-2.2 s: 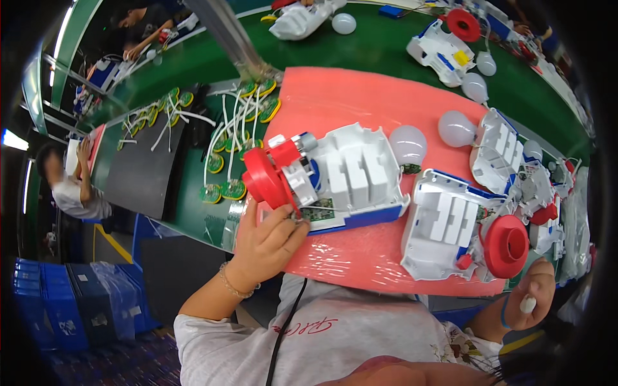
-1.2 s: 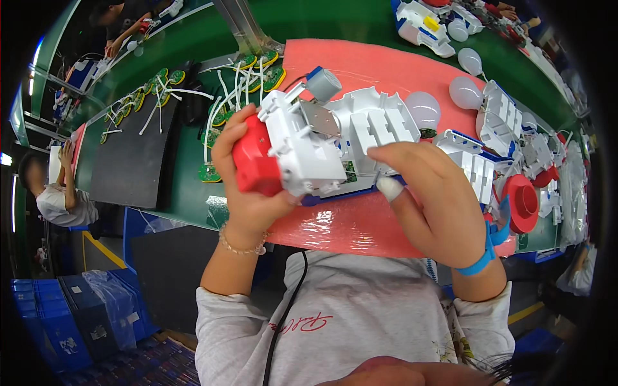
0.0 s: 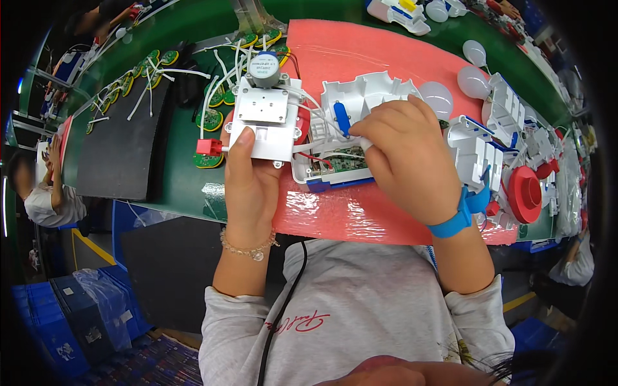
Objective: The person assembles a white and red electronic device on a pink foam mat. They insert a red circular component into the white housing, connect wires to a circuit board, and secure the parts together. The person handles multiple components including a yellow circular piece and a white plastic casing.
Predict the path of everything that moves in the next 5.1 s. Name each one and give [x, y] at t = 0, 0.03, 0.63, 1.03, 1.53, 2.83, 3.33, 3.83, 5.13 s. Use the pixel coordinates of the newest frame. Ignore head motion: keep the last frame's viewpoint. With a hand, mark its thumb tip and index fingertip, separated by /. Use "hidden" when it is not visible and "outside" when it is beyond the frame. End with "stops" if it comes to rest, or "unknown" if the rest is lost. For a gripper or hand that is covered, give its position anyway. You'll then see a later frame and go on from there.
red wheel with white motor gearbox: [263, 118] [263, 118] [274, 121] [284, 141] [285, 138] [279, 141] [275, 137] [278, 143] [281, 143]
left hand: [239, 128]/[255, 105] [238, 128]/[255, 105] [264, 140]/[247, 113] [288, 165]/[243, 134] [285, 169]/[240, 133] [286, 164]/[241, 130] [281, 165]/[238, 129] [282, 169]/[236, 132] [286, 172]/[234, 136]
right hand: [373, 146]/[360, 130] [371, 146]/[359, 133] [345, 147]/[342, 135] [350, 152]/[342, 149] [351, 155]/[342, 147] [336, 159]/[335, 153] [373, 129]/[363, 114] [353, 153]/[352, 149] [353, 142]/[335, 135]

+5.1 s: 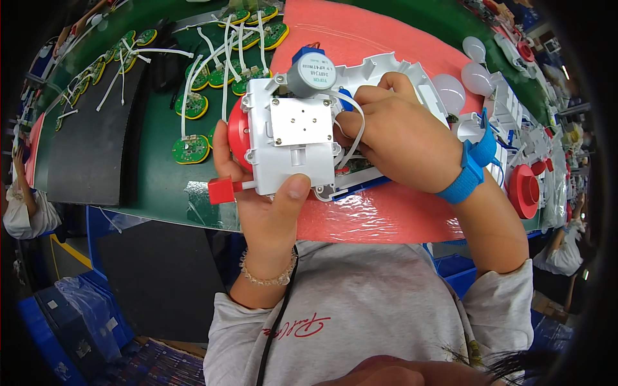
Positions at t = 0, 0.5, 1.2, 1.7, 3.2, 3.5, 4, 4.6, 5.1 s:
red wheel with white motor gearbox: [288, 133] [289, 131] [287, 131] [277, 116] [312, 114] stops
yellow-rimmed round circuit board: [191, 150] [191, 150] [191, 150] [191, 150] [242, 143] [324, 80] [326, 83] [296, 104] [327, 186]
left hand: [302, 171]/[224, 125] [299, 172]/[228, 121] [300, 167]/[228, 123] [261, 180]/[214, 130] [273, 187]/[310, 156] [328, 132]/[387, 74] [325, 132]/[383, 72] [314, 147]/[360, 90] [342, 196]/[349, 167]
right hand: [364, 134]/[343, 125] [366, 140]/[350, 133] [352, 119]/[345, 114] [365, 128]/[357, 118] [383, 135]/[373, 135] [378, 130]/[369, 127] [380, 131]/[372, 125] [370, 141]/[359, 140] [435, 173]/[425, 161]

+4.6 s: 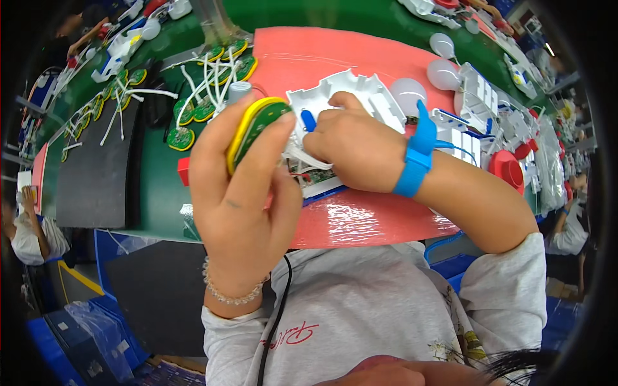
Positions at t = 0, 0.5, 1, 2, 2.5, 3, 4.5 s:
red wheel with white motor gearbox: [232, 101] [232, 101] [224, 126] [209, 24] [174, 33] stops
white and blue plastic housing: [343, 121] [343, 121] [333, 118] [265, 4] [222, 8] stops
yellow-rimmed round circuit board: [258, 130] [288, 193] [234, 185] [260, 21] [240, 29] stops
white and blue plastic housing: [428, 12] [428, 12] [428, 12] [428, 12] outside outside [327, 165]
red wheel with white motor gearbox: [446, 4] [446, 4] [446, 4] [446, 4] outside outside [573, 98]
left hand: [266, 165]/[286, 115] [314, 206]/[311, 178] [295, 162]/[288, 140] [286, 7]/outside [356, 15]/[356, 1] outside [339, 68]/[299, 33]
right hand: [335, 153]/[326, 153] [392, 173]/[378, 163] [531, 214]/[536, 204] [534, 182]/[536, 176] [532, 188]/[534, 179] [523, 180]/[526, 173] [431, 125]/[431, 55]

